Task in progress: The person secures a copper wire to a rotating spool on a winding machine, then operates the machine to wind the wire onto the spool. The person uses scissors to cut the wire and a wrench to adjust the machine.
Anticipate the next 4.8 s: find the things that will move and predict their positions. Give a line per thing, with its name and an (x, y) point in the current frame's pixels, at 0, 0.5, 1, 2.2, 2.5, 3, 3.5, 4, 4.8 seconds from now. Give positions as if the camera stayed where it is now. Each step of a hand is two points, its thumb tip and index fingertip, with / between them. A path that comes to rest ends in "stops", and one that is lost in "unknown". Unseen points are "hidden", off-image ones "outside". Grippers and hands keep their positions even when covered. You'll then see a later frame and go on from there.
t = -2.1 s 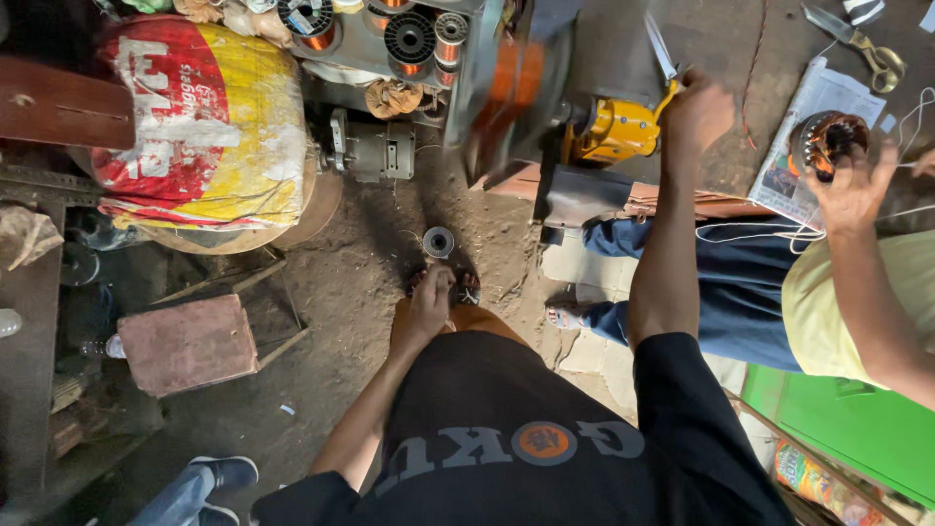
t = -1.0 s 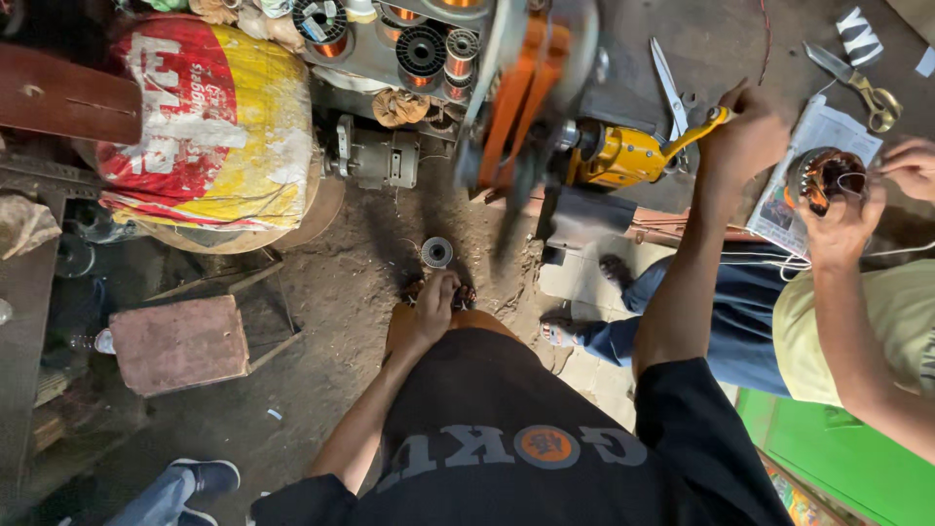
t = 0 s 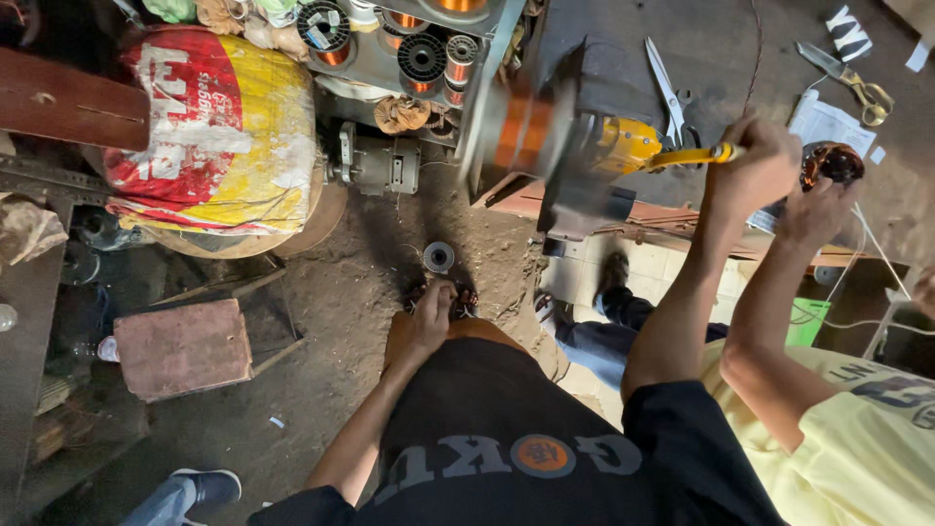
yellow crank handle of winding machine: (687, 156) (649, 149) (668, 172) (657, 190) (694, 164) (659, 143) (648, 184) (694, 142) (655, 169)
winding spool with copper wire coils: (523, 131) (526, 83) (509, 99) (531, 82) (517, 122) (529, 88) (509, 108) (522, 126) (507, 67)
right hand: (741, 126)/(732, 145) (652, 149)/(654, 145) (716, 152)/(709, 182) (691, 188)/(684, 211) (764, 116)/(750, 148) (663, 136)/(665, 127) (679, 187)/(672, 212) (758, 85)/(747, 114) (675, 175)/(674, 197)

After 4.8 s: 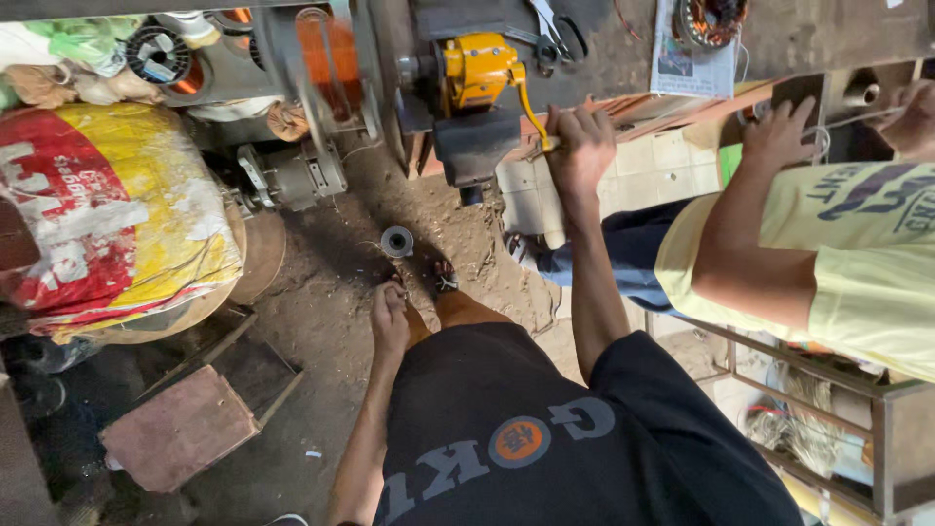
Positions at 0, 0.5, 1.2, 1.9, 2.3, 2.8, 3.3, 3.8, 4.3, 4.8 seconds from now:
yellow crank handle of winding machine: (529, 110) (558, 57) (524, 104) (558, 55) (527, 78) (544, 112) (537, 41) (521, 99) (555, 79) (527, 59)
winding spool with copper wire coils: (330, 61) (361, 89) (362, 66) (381, 92) (361, 69) (348, 81) (375, 79) (366, 58) (361, 102) (366, 60)
right hand: (551, 108)/(558, 131) outside/(598, 4) (546, 114)/(540, 120) (577, 12)/(580, 20) (529, 76)/(529, 73) (579, 97)/(583, 117) (545, 16)/(551, 3) (536, 123)/(536, 121) (596, 15)/(595, 45) (528, 41)/(531, 33)

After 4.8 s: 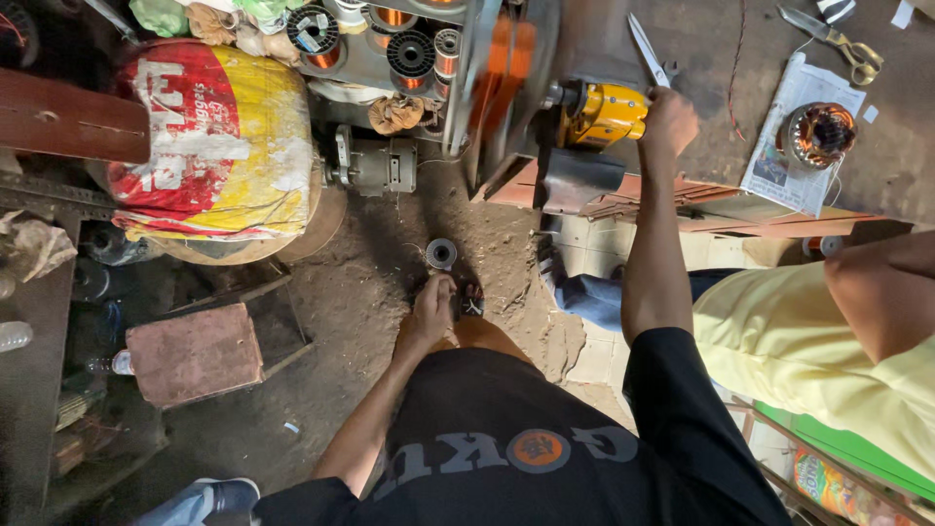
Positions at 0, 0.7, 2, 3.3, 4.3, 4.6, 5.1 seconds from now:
yellow crank handle of winding machine: (643, 117) (663, 157) (631, 175) (640, 137) (682, 135) (664, 111) (632, 146)
winding spool with copper wire coils: (501, 76) (501, 83) (495, 94) (514, 76) (502, 107) (508, 114) (504, 83)
right hand: (650, 103)/(654, 96) (719, 133)/(709, 165) (646, 185)/(648, 197) (638, 145)/(643, 144) (742, 89)/(730, 116) (697, 78)/(691, 85) (642, 157)/(639, 153)

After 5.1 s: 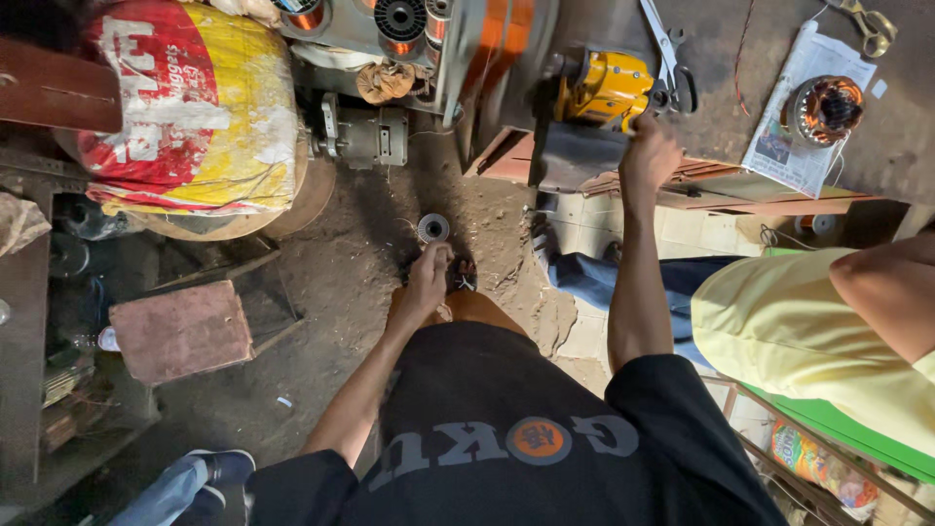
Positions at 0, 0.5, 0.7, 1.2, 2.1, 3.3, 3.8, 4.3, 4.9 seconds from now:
yellow crank handle of winding machine: (631, 117) (650, 146) (671, 122) (650, 73) (667, 144) (633, 154) (686, 108) (648, 98) (648, 146)
winding spool with copper wire coils: (498, 47) (489, 59) (499, 83) (489, 58) (497, 64) (486, 70) (500, 65) (501, 51) (493, 55)
right hand: (641, 129)/(638, 125) (697, 134)/(689, 156) (738, 83)/(725, 112) (665, 55)/(668, 53) (742, 112)/(725, 147) (653, 153)/(657, 180) (752, 58)/(741, 78) (653, 84)/(658, 85) (679, 157)/(678, 170)

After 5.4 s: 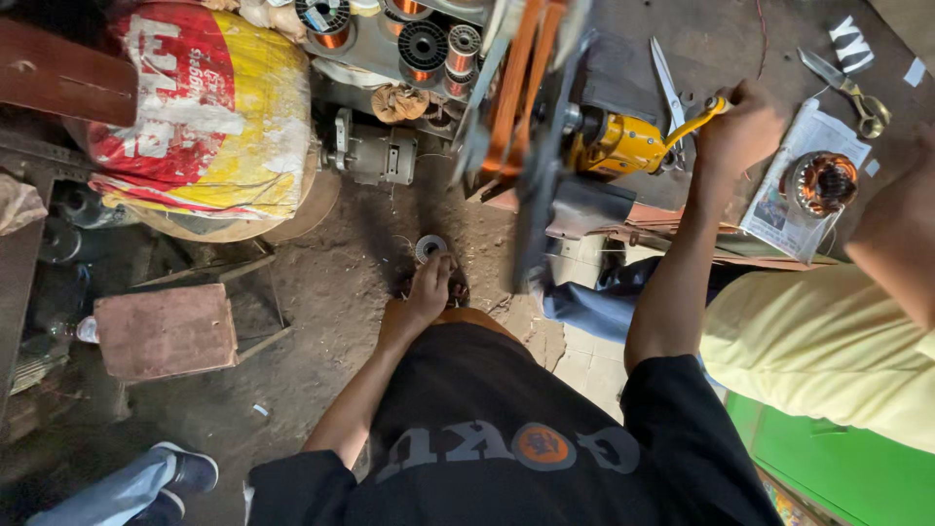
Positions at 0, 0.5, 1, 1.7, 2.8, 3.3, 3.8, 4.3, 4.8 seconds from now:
yellow crank handle of winding machine: (691, 126) (643, 158) (663, 183) (669, 117) (684, 169) (669, 113) (643, 148) (682, 160) (674, 116)
winding spool with copper wire coils: (523, 88) (513, 90) (523, 71) (513, 99) (514, 104) (505, 108) (527, 46) (515, 60) (512, 97)
right hand: (724, 99)/(728, 97) (641, 161)/(642, 161) (695, 191)/(693, 207) (686, 106)/(689, 105) (747, 146)/(738, 164) (686, 101)/(692, 99) (652, 179)/(649, 172) (733, 147)/(726, 158) (691, 97)/(699, 95)

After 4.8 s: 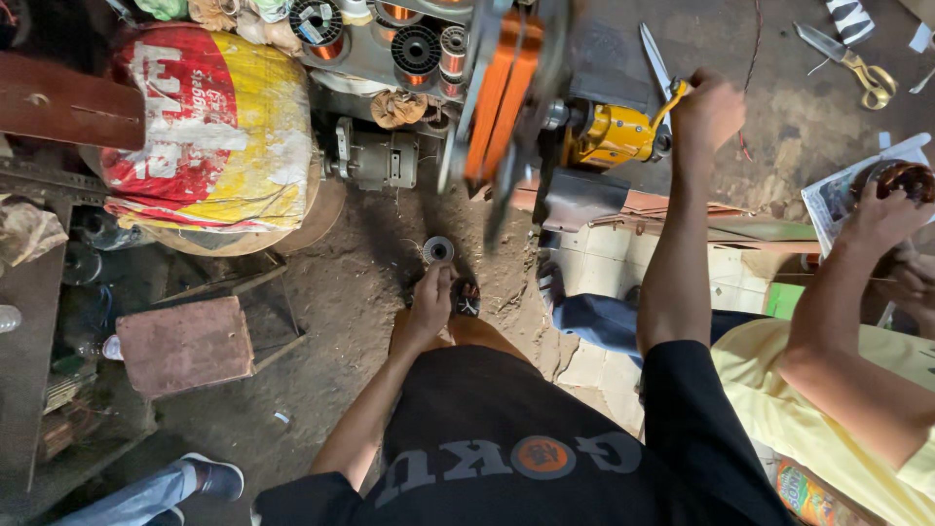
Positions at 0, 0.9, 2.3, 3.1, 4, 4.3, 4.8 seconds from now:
yellow crank handle of winding machine: (668, 107) (656, 175) (639, 170) (686, 116) (650, 179) (684, 159) (669, 117)
right hand: (684, 86)/(692, 84) (694, 173)/(685, 193) (651, 192)/(650, 193) (714, 88)/(716, 88) (687, 180)/(678, 197) (737, 135)/(729, 152) (687, 100)/(689, 96)

